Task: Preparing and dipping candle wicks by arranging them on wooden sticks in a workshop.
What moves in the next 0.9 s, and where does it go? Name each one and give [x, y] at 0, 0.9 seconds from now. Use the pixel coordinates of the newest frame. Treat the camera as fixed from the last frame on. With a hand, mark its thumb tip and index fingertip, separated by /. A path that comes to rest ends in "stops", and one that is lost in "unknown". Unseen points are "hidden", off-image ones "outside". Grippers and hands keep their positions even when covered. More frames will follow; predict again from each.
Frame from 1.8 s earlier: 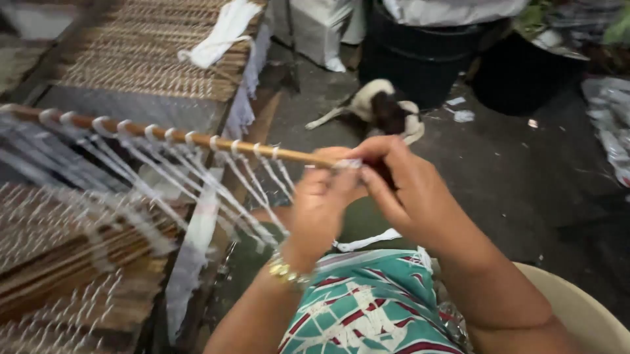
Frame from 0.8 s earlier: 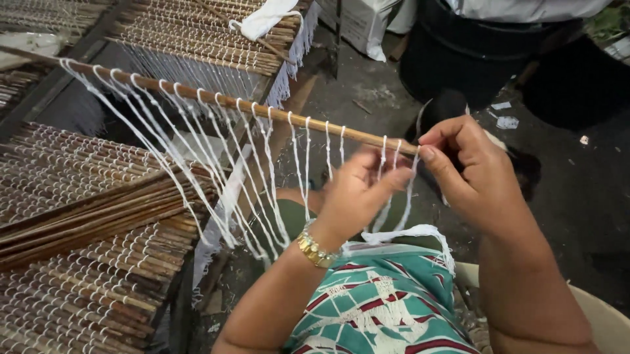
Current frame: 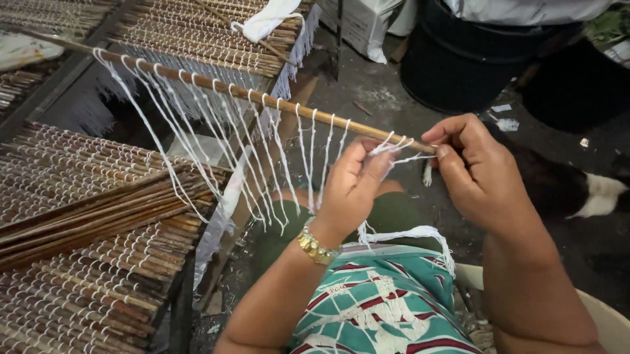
left hand: [386, 156]/[394, 148] [350, 133]/[362, 153]
right hand: [443, 148]/[429, 139] [428, 132]/[411, 120]

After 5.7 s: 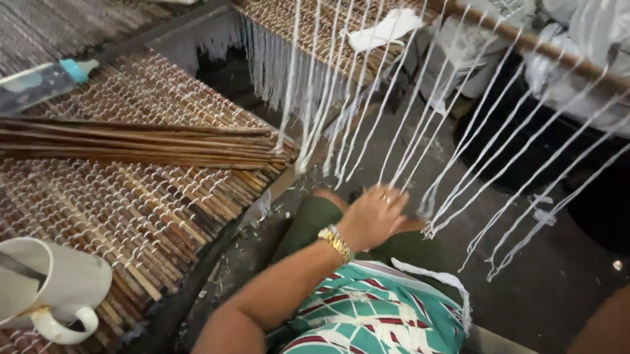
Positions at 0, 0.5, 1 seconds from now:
left hand: [406, 216]/[409, 194] [364, 243]/[368, 220] [391, 260]/[395, 262]

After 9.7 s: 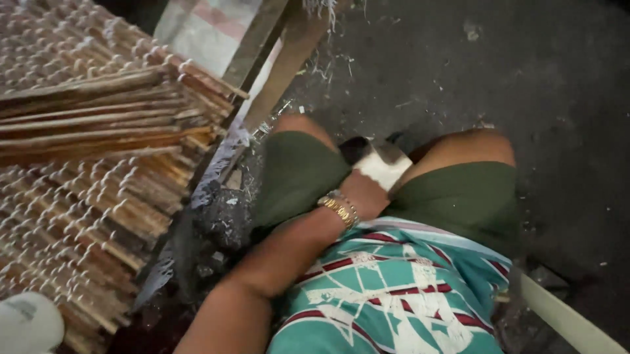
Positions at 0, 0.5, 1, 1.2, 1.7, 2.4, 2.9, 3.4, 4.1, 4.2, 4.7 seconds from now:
metal blade with white wrapping: [382, 163] [380, 165] [326, 176] hidden hidden hidden hidden hidden hidden hidden hidden
left hand: [388, 199]/[376, 201] [376, 212]/[375, 213] [321, 215]/[342, 232] [164, 200]/[203, 183] outside outside outside outside outside outside outside

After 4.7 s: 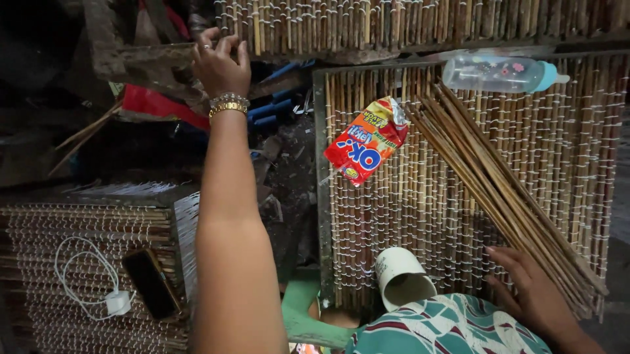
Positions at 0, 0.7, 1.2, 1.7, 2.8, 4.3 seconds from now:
left hand: [241, 43]/[237, 40] [252, 44]/[254, 35] [269, 34]/[264, 30] [281, 37]/[274, 35] [302, 35]/[308, 28] [337, 32]/[327, 30]
right hand: [489, 284]/[491, 247] [485, 285]/[486, 247] [487, 289]/[486, 252] [489, 290]/[487, 253] [492, 287]/[490, 251] [506, 288]/[507, 255]

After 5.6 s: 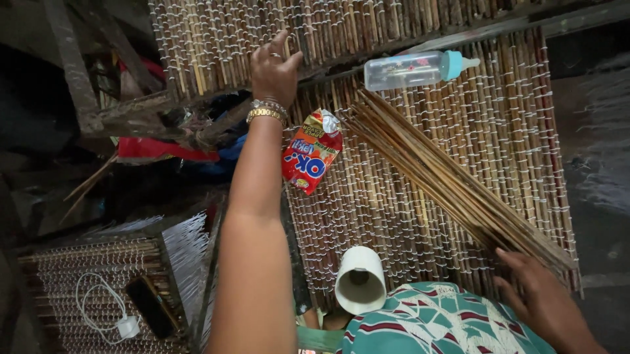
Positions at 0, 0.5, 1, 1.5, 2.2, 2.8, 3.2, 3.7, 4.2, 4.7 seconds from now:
baby bottle with blue collar: [416, 71] [416, 71] [416, 71] [416, 71] [416, 71] [416, 71] [417, 67] [381, 175] [368, 225] [368, 225]
left hand: [296, 62]/[299, 55] [312, 59]/[297, 56] [307, 65]/[315, 52] [324, 55]/[314, 48] [338, 48]/[329, 45] [341, 43]/[346, 29] [334, 55]/[347, 41] [335, 50]/[343, 51] [362, 45]/[348, 37] [356, 46]/[346, 34]
right hand: [496, 284]/[494, 246] [501, 274]/[501, 237] [468, 200]/[458, 170] [514, 228]/[504, 198] [570, 250]/[570, 219] [597, 251]/[603, 215] [441, 107]/[437, 55] [405, 201]/[397, 170] [403, 241]/[396, 209] [615, 281]/[626, 249]

